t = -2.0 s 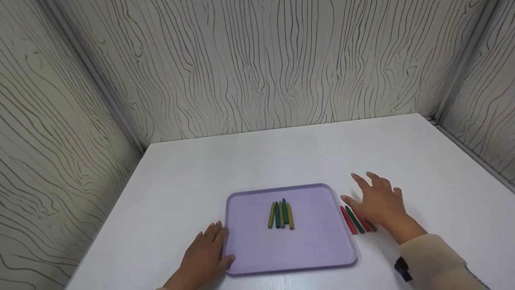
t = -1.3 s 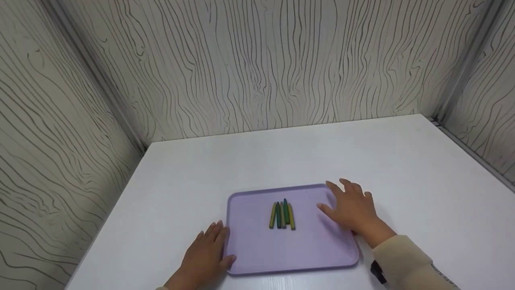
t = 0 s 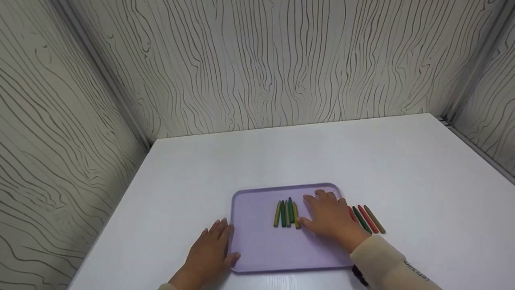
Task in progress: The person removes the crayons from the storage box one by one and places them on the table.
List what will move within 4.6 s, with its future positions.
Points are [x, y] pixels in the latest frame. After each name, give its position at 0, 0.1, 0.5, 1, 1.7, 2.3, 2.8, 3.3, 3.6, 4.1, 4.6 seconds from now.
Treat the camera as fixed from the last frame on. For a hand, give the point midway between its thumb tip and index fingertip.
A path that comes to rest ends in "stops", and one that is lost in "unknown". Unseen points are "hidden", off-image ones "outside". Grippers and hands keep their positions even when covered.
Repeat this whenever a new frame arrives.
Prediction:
yellow crayon: [296, 215] [296, 215] [296, 214] [296, 214] [302, 212] [307, 203] [325, 197] [354, 197] [367, 202] [377, 214] [379, 217]
right hand: [308, 213] [307, 215] [302, 219] [303, 223] [311, 224] [318, 216] [334, 209] [363, 210] [377, 215] [387, 226] [388, 228]

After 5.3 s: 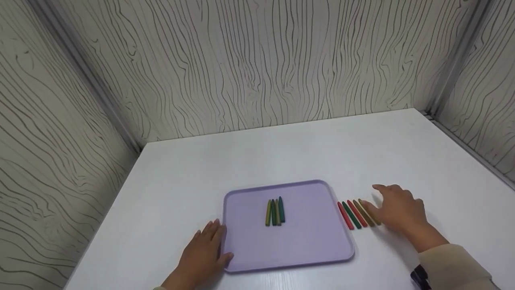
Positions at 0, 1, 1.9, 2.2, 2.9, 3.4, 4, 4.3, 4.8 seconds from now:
green crayon: [282, 209] [282, 209] [282, 209] [282, 209] [282, 209] [281, 209] [282, 208] [282, 208] [290, 200]
right hand: [372, 201] [332, 194] [303, 200] [297, 203] [290, 210] [288, 214] [288, 219] [291, 219] [299, 212]

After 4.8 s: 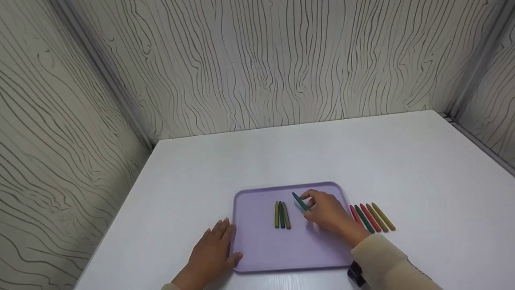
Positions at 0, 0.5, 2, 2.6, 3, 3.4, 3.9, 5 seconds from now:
green crayon: [301, 202] [313, 198] [382, 206] [388, 215] stops
right hand: [309, 214] [323, 209] [390, 219] [397, 227] [400, 226] [407, 220] [391, 199] [318, 201]

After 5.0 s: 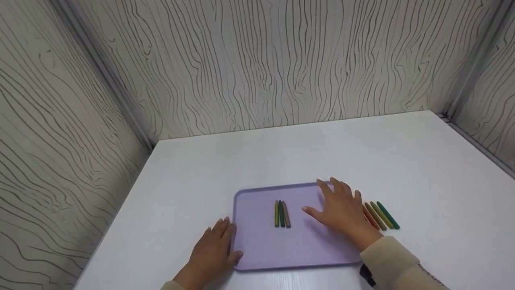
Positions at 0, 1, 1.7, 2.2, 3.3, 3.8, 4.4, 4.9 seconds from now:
brown crayon: [286, 214] [286, 214] [287, 213] [289, 210] [300, 201] [330, 197] [362, 196] [383, 202]
right hand: [317, 200] [295, 212] [291, 221] [297, 219] [309, 210] [338, 206] [369, 207] [392, 212]

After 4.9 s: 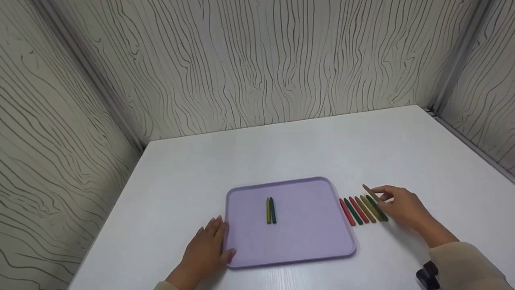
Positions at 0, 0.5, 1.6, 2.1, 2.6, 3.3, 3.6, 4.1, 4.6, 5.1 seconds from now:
brown crayon: [373, 195] [381, 204] stops
right hand: [381, 204] [391, 213] [394, 202] [369, 190] [335, 192] [300, 201] [290, 206] [283, 210] [277, 214] [277, 217]

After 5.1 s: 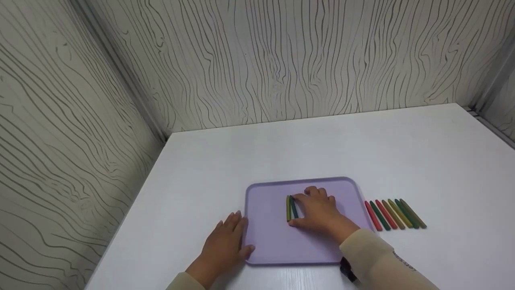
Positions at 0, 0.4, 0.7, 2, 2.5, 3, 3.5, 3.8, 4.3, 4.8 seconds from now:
green crayon: [294, 208] [296, 205] [297, 204] [307, 200] [327, 195] [356, 193] [378, 194] [390, 196] [412, 202] [418, 210]
right hand: [297, 216] [302, 216] [305, 215] [316, 210] [337, 206] [365, 205] [387, 205] [400, 207] [422, 214] [429, 220]

